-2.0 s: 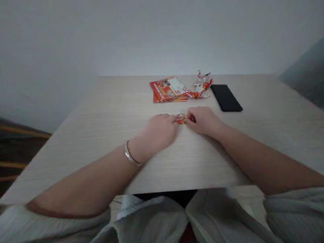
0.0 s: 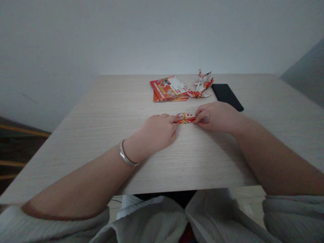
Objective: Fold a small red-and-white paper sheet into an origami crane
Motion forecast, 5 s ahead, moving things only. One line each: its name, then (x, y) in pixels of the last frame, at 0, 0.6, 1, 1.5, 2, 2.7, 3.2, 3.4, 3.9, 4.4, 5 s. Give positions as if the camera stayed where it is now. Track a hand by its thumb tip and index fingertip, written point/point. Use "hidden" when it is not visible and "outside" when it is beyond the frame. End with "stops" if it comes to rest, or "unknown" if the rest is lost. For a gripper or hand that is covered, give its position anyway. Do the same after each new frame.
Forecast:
red-and-white folded paper: (184, 118) (182, 122) (181, 120) (181, 123) (181, 123) (180, 122) (180, 122) (180, 122) (180, 125) stops
left hand: (176, 131)/(177, 128) (173, 126)/(176, 124) (179, 131)/(177, 129) (173, 127)/(179, 125) (176, 127)/(176, 128) (175, 126)/(177, 121) (175, 126)/(176, 127) (177, 126)/(175, 127) (176, 129)/(175, 131) (176, 126)/(174, 129) (176, 126)/(172, 127)
right hand: (198, 122)/(195, 125) (192, 120)/(182, 121) (190, 123)/(185, 125) (191, 121)/(181, 121) (190, 119)/(179, 119) (184, 126)/(183, 125) (185, 125)/(182, 126) (185, 124)/(182, 126) (183, 130)/(182, 132) (183, 127)/(185, 130) (182, 127)/(188, 130)

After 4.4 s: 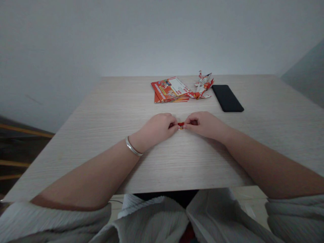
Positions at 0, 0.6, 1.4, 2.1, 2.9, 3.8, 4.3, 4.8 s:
left hand: (177, 126)/(175, 129) (177, 126)/(173, 127) (177, 126)/(175, 127) (177, 131)/(180, 127) (176, 133)/(180, 127) (176, 133)/(177, 128) (173, 133)/(173, 129) (175, 131)/(173, 130)
right hand: (184, 127)/(185, 130) (183, 127)/(189, 130) (183, 126)/(189, 129) (188, 125)/(186, 126) (197, 125)/(192, 128) (191, 125)/(188, 128) (194, 125)/(193, 130) (191, 125)/(191, 126)

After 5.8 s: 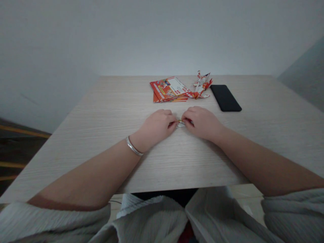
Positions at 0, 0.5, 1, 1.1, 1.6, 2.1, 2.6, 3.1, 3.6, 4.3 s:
left hand: (176, 124)/(174, 125) (175, 121)/(176, 122) (174, 120)/(176, 121) (175, 122)/(176, 122) (177, 125)/(177, 125) (176, 125)/(176, 126) (175, 123)/(174, 124) (170, 122)/(170, 125) (174, 122)/(174, 124) (164, 120)/(163, 122)

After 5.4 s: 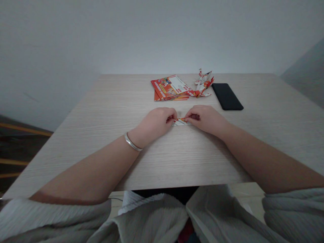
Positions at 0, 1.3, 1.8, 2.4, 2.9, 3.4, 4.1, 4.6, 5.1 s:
red-and-white folded paper: (180, 122) (181, 120) (182, 122) (180, 122) (179, 123) (179, 122) (180, 119) (182, 116) (182, 115)
left hand: (170, 120)/(175, 122) (173, 119)/(174, 119) (177, 121)/(177, 121) (174, 121)/(174, 122) (175, 122)/(175, 122) (175, 123)/(176, 123) (175, 123)/(176, 124) (178, 129)/(179, 120) (179, 131)/(181, 123)

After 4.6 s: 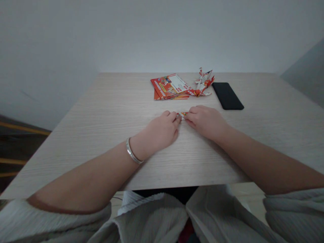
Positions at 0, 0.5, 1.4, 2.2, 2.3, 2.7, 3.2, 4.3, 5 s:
left hand: (178, 129)/(180, 120) (180, 132)/(181, 123) (179, 130)/(185, 120) (176, 128)/(183, 121) (176, 127)/(183, 121) (176, 127)/(182, 121) (176, 122)/(176, 122) (173, 120)/(174, 121) (179, 122)/(177, 119)
right hand: (188, 119)/(188, 121) (190, 119)/(185, 120) (196, 112)/(190, 110) (188, 118)/(185, 120) (189, 117)/(186, 120) (192, 116)/(191, 117) (188, 118)/(186, 120) (189, 123)/(181, 121) (186, 119)/(185, 121)

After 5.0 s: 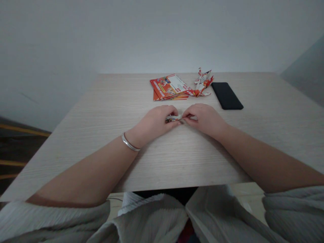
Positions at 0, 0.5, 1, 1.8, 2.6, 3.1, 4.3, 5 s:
left hand: (178, 122)/(176, 119) (173, 118)/(172, 118) (170, 118)/(173, 116) (171, 116)/(170, 116) (175, 120)/(174, 120) (173, 119)/(175, 119) (173, 116)/(173, 119) (175, 121)/(176, 122)
right hand: (185, 119)/(183, 120) (186, 119)/(183, 119) (186, 118)/(184, 117) (187, 116)/(184, 114) (187, 117)/(184, 118) (186, 120)/(182, 118) (184, 115)/(182, 117) (180, 124)/(180, 122)

